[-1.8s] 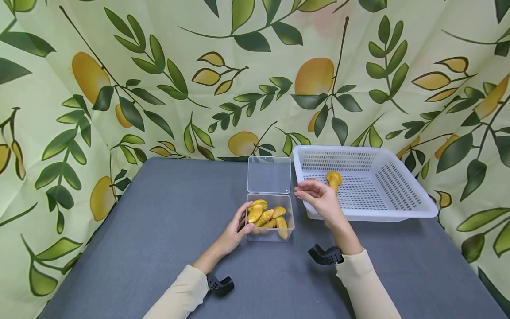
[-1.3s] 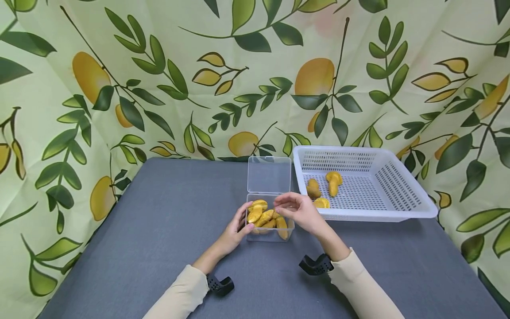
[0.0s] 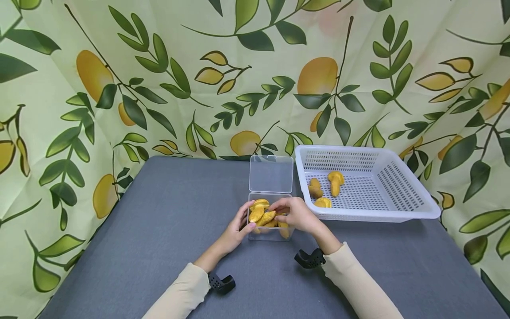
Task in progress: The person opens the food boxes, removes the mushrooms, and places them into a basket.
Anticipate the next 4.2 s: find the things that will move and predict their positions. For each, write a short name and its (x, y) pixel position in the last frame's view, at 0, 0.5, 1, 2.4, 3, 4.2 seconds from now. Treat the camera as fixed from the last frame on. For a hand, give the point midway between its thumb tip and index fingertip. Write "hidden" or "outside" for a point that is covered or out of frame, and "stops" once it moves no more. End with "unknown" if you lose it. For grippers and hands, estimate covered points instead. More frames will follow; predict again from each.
long-stemmed yellow mushroom: (263, 215) (264, 216) (266, 216) (275, 204) (288, 194) (329, 179)
right hand: (274, 217) (273, 217) (276, 214) (293, 201) (307, 194) (348, 181)

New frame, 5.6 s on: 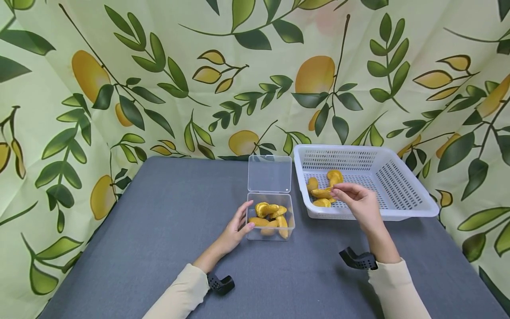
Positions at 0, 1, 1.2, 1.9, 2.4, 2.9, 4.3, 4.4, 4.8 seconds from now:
right hand: (336, 191) (306, 200) (298, 202) (284, 204) (279, 204) stops

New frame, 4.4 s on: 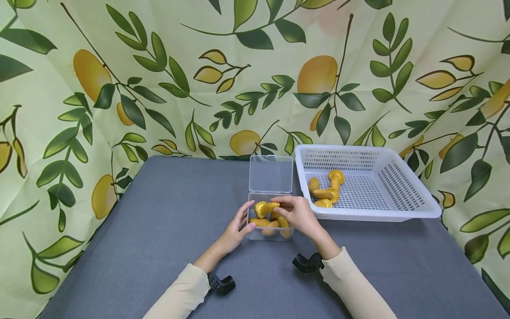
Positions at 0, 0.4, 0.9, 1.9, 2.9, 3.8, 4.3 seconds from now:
knobbly yellow mushroom: (266, 208) (269, 207) (271, 207) (282, 205) (309, 189) (335, 187) (344, 191)
right hand: (275, 208) (278, 207) (281, 206) (294, 203) (322, 189) (349, 186) (360, 188)

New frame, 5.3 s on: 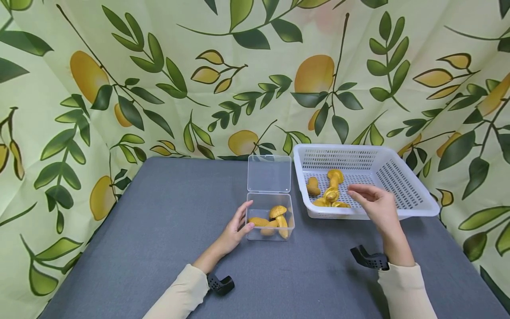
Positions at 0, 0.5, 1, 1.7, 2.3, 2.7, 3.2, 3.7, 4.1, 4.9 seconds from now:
plump yellow-brown mushroom: (263, 223) (263, 223) (263, 223) (263, 223) (263, 223) (263, 224) (263, 221) (263, 219) (263, 217) (265, 212)
right hand: (353, 189) (330, 195) (304, 205) (280, 208) (270, 219) (272, 224) (274, 227) (274, 228) (271, 226) (275, 219)

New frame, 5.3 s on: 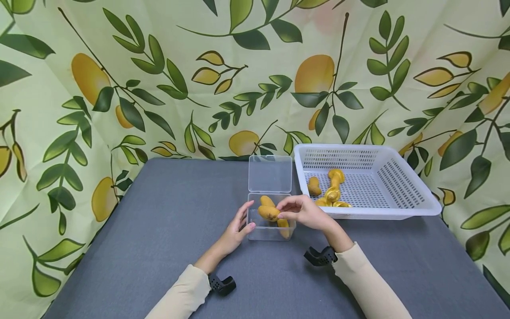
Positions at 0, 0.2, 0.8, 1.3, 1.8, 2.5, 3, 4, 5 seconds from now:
plump yellow-brown mushroom: (269, 210) (270, 209) (287, 196) (302, 188) (315, 183) (321, 180) (321, 190) stops
right hand: (280, 217) (281, 216) (300, 204) (315, 197) (327, 190) (332, 185) (336, 181) (296, 198) (270, 206)

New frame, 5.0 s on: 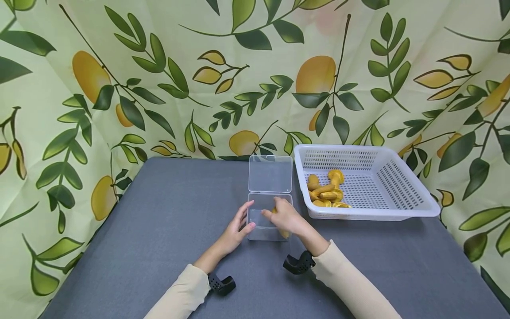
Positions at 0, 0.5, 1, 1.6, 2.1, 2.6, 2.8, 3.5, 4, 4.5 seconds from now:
wide-capped yellow mushroom: (280, 222) (276, 222) (265, 225) (265, 225) (265, 225) (265, 225) (265, 225) (265, 222) (268, 216) (271, 213)
right hand: (271, 206) (272, 206) (268, 211) (263, 215) (262, 216) (260, 222) (260, 222) (260, 217) (265, 210) (269, 207)

